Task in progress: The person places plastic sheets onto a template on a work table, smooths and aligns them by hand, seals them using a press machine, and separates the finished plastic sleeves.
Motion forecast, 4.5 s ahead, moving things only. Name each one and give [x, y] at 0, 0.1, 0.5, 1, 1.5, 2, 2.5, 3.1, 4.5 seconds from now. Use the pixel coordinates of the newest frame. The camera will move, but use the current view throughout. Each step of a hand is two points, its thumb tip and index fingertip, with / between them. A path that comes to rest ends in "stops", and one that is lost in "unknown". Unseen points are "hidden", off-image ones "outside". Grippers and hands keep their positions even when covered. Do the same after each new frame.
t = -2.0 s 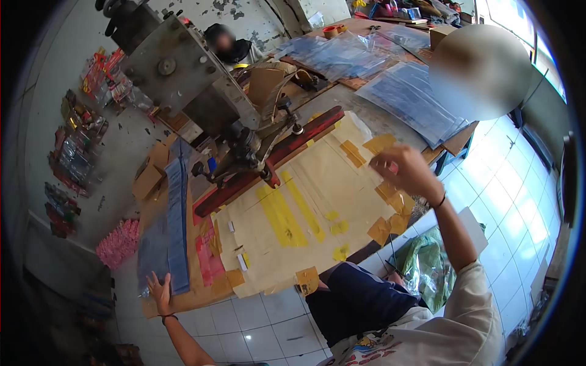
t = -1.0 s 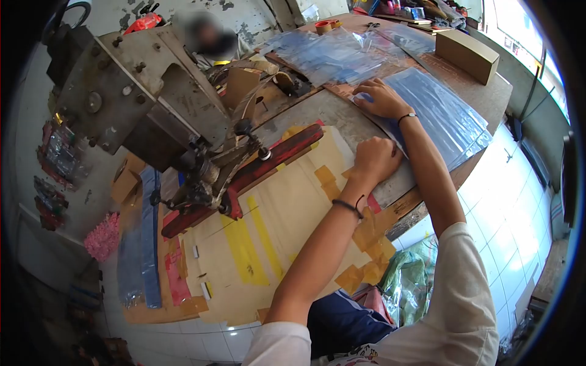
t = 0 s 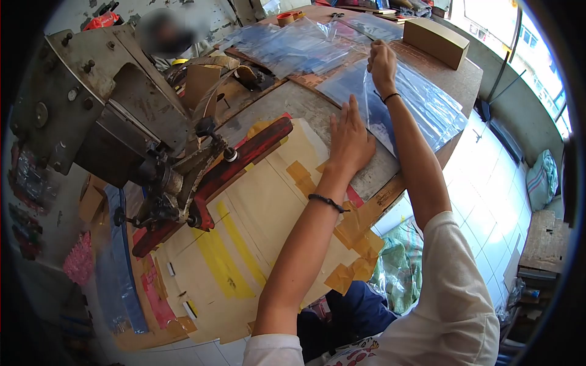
clear plastic sheet: [401, 101] [407, 100] [469, 115] outside [256, 359] [257, 339] [235, 328] [219, 297] [212, 300]
left hand: [366, 133]/[357, 100] [366, 134]/[362, 105] [368, 133]/[365, 107] [298, 339]/[395, 262] [207, 320]/[198, 304] [226, 312]/[207, 298] unknown
right hand: [376, 46]/[367, 50] [392, 42]/[384, 43] unknown

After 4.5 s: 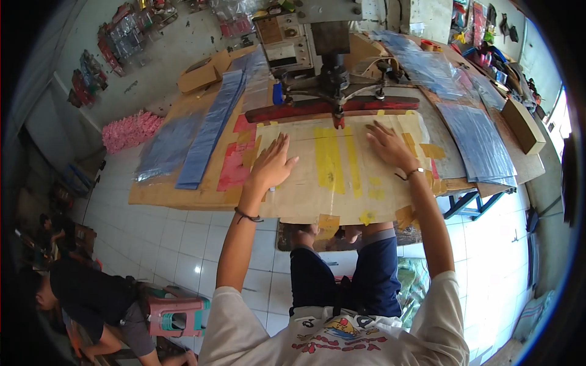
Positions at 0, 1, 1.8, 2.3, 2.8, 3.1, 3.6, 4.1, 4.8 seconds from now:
left hand: [294, 154]/[283, 133] [280, 161]/[281, 148] [278, 160]/[277, 145] stops

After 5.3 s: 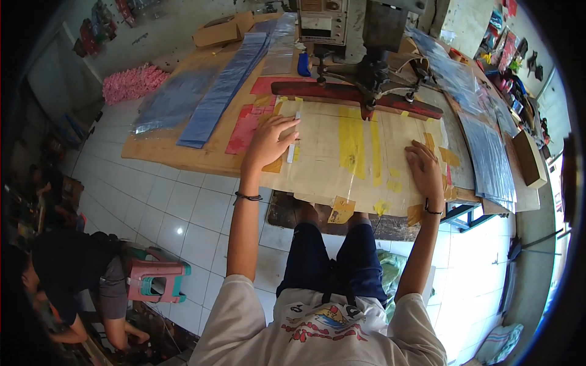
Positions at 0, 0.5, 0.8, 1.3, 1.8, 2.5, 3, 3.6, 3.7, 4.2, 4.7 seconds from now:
clear plastic sheet: [357, 154] [355, 157] [354, 155] [354, 160] [360, 167] [364, 176] [364, 182] [366, 188] [366, 188] [364, 183] [361, 184]
left hand: [296, 135]/[298, 120] [249, 132]/[255, 120] [240, 189]/[232, 162] [300, 235]/[298, 239] [340, 179]/[342, 159] [368, 156]/[354, 123] [374, 168]/[370, 144] [368, 163]/[370, 145] [368, 159]/[367, 144] [349, 144]/[356, 138] [351, 155]/[341, 132]
right hand: [410, 157]/[409, 150] [410, 156]/[409, 150] [410, 156]/[409, 149] [375, 162]/[373, 144] [389, 181]/[389, 159] [395, 153]/[396, 133] [397, 177]/[388, 148] [399, 170]/[398, 160] [402, 160]/[401, 154] [414, 151]/[407, 144] [399, 166]/[404, 145]

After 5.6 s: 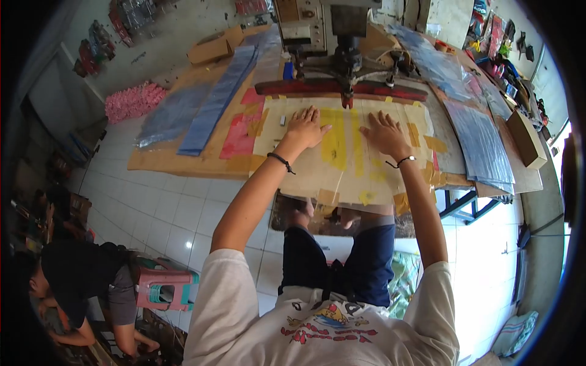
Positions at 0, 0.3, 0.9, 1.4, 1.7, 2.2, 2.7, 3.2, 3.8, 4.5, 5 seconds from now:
clear plastic sheet: [339, 159] [337, 149] [338, 149] [338, 150] [339, 151] [339, 149] [338, 148] [339, 149] [337, 150] [341, 149] [342, 147]
left hand: [329, 126]/[314, 109] [318, 113]/[305, 99] [319, 113]/[302, 99] [318, 114]/[301, 100] [318, 113]/[301, 100] [312, 132]/[300, 115] [307, 165]/[295, 141] [302, 187]/[295, 162] [296, 192]/[286, 171] [296, 192]/[286, 172] unknown
right hand: [362, 130]/[373, 114] [350, 119]/[360, 105] [353, 118]/[359, 103] [360, 118]/[368, 104] [362, 117]/[369, 104] [384, 141]/[382, 130] [398, 153]/[395, 146] stops

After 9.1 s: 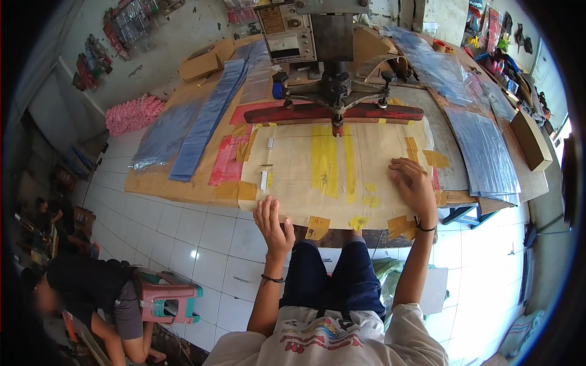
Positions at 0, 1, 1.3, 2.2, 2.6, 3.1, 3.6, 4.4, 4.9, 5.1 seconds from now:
clear plastic sheet: [331, 173] [331, 173] [331, 174] [329, 173] [329, 176] [337, 189] [337, 201] [322, 174] [299, 169] [300, 173]
left hand: [288, 219]/[275, 200] [285, 219]/[276, 200] [269, 199]/[270, 191] [273, 174]/[268, 161] [270, 174]/[267, 163] [320, 181]/[313, 154] [349, 176]/[339, 162] [262, 154]/[261, 158] [188, 136]/[184, 163] [182, 134]/[177, 166]
right hand: [395, 176]/[394, 168] [394, 175]/[393, 168] [383, 176]/[383, 163] [349, 179]/[349, 161] [361, 202]/[358, 184] [373, 167]/[376, 152] [371, 175]/[375, 161] [359, 128]/[366, 120] [375, 111]/[377, 109] [388, 108]/[385, 109]

